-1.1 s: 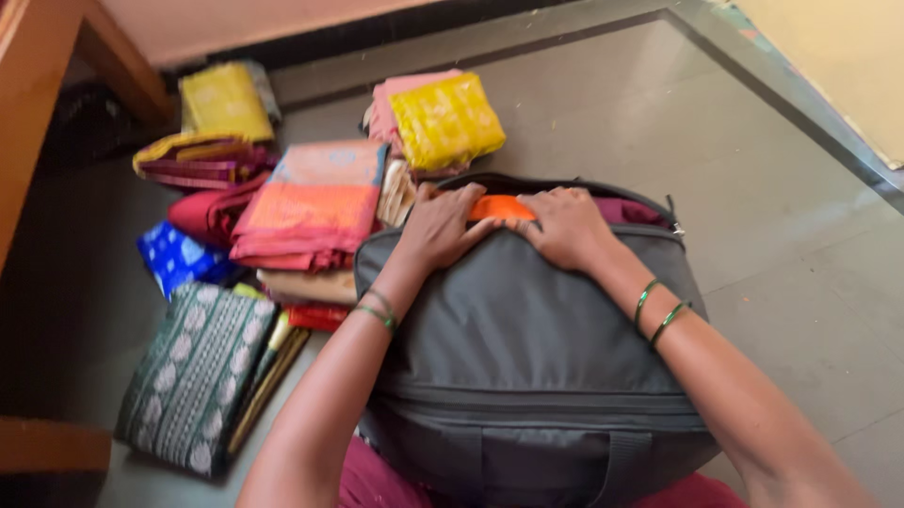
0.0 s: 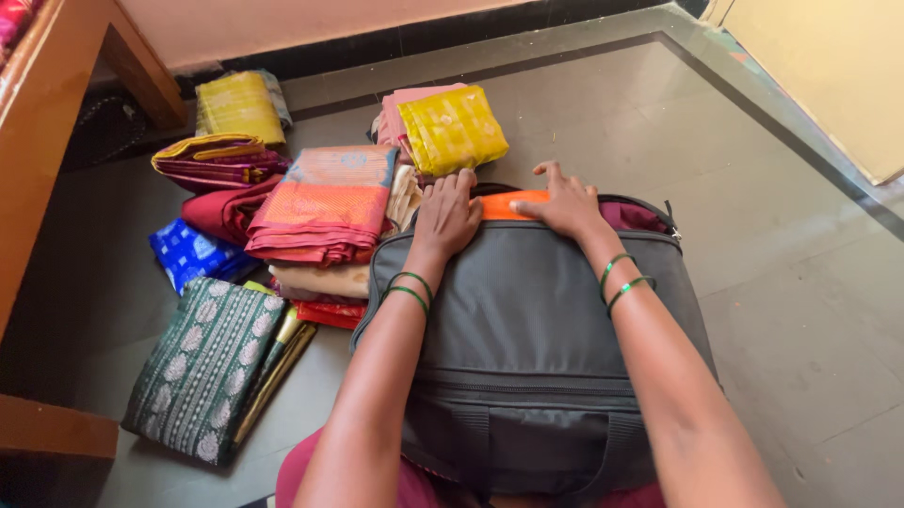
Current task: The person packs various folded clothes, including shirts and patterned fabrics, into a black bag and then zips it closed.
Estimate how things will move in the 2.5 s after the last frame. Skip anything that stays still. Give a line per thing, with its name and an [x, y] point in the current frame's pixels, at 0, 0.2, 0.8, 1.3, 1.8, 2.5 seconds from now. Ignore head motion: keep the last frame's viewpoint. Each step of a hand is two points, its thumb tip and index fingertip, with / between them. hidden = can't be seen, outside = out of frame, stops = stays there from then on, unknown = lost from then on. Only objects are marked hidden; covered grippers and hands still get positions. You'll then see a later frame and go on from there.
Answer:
black duffel bag: [534, 336] [533, 330] [542, 332] [538, 341] [555, 270] [564, 264]
left hand: [480, 200]/[472, 181] [481, 195]/[472, 192] [476, 260]/[459, 223] [511, 428]/[482, 388] [533, 319]/[508, 281] [522, 265]/[513, 230]
right hand: [515, 206]/[539, 174] [513, 196]/[533, 191] [536, 193]/[544, 190] [506, 375]/[505, 306] [513, 258]/[513, 215] [525, 250]/[532, 208]

